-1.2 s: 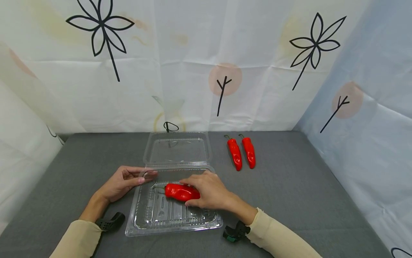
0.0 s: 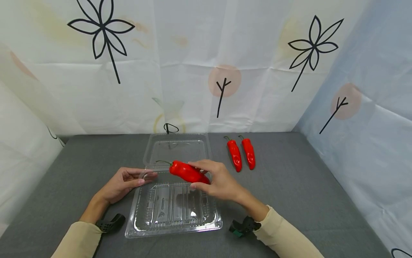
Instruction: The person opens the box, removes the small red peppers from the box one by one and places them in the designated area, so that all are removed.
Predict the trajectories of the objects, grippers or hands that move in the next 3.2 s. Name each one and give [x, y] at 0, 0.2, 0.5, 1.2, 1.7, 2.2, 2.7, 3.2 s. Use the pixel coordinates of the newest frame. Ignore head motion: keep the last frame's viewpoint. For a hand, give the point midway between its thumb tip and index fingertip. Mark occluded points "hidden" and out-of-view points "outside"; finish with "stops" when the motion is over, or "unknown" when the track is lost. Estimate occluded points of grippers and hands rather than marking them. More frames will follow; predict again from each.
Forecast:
small red pepper: [189, 173] [195, 166] [206, 153] [229, 142] [249, 139] [263, 143] [265, 150] [264, 151]
right hand: [188, 177] [195, 170] [207, 157] [230, 144] [250, 139] [264, 141] [265, 148] [265, 149]

